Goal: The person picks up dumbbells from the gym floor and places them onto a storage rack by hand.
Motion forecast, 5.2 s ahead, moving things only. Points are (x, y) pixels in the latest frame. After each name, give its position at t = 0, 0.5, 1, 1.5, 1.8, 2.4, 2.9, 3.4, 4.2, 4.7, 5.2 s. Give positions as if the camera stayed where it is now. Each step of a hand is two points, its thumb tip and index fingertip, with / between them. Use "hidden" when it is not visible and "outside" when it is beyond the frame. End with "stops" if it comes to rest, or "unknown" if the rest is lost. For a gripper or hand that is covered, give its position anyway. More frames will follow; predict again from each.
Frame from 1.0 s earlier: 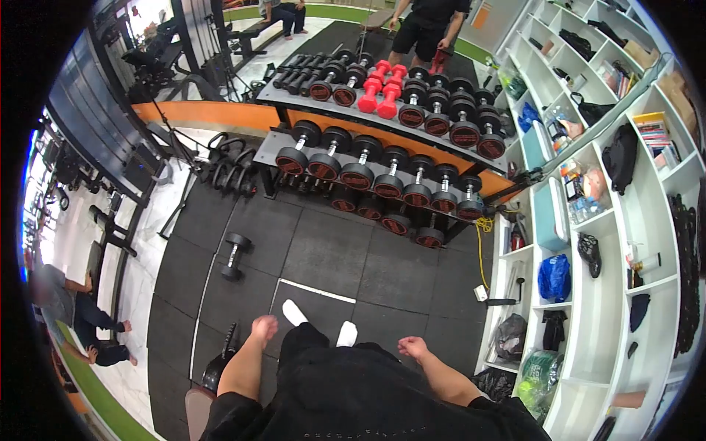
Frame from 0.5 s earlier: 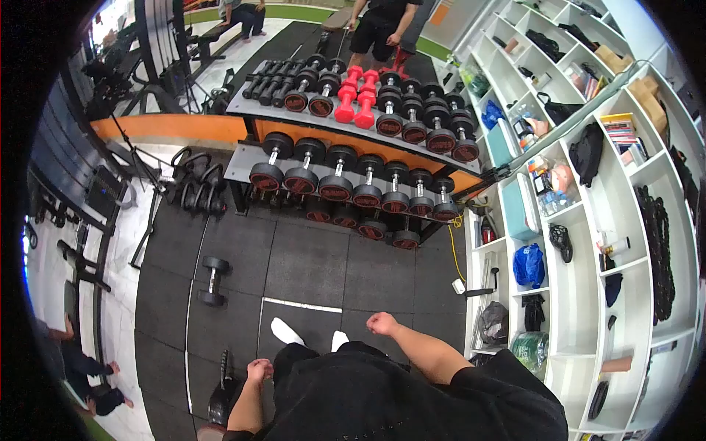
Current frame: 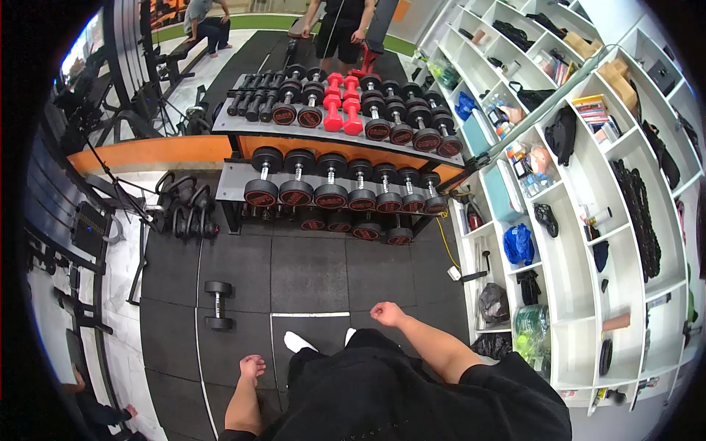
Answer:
large black dumbbell with chrome handle: (218, 305) (218, 305) (218, 305) (218, 305) (218, 305) (218, 305) (218, 305) (218, 305) (220, 309) (213, 291) (221, 188)
left hand: (258, 358)/(260, 357) (260, 371)/(263, 371) (254, 353)/(257, 353) (257, 360)/(258, 360) (254, 381)/(256, 381) (208, 385)/(211, 385) (180, 334)/(183, 335) (201, 314)/(199, 313) (220, 310)/(221, 313) (213, 286)/(212, 292) (226, 191)/(222, 195)
right hand: (373, 315)/(373, 314) (386, 322)/(386, 322) (382, 320)/(381, 321) (381, 315)/(381, 317) (373, 314)/(374, 316) (322, 305)/(321, 306) (246, 286)/(246, 287) (210, 287)/(214, 287) (217, 303)/(218, 303) (209, 287)/(211, 288) (216, 184)/(217, 182)

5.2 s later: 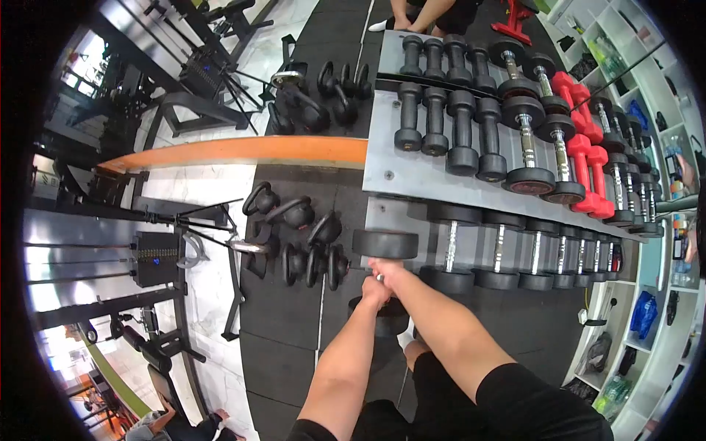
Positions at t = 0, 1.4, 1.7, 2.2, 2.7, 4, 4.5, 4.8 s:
large black dumbbell with chrome handle: (382, 281) (395, 244) stops
left hand: (392, 286)/(384, 289) (324, 434)/(327, 434) outside outside outside (453, 440)/(450, 436) outside (439, 429)/(438, 428)
right hand: (368, 263)/(371, 264) (476, 380)/(480, 377) (492, 416)/(491, 418) (500, 440)/(498, 439) (530, 416)/(528, 415) (547, 405)/(544, 404) (542, 406)/(539, 405) (549, 407)/(546, 407)

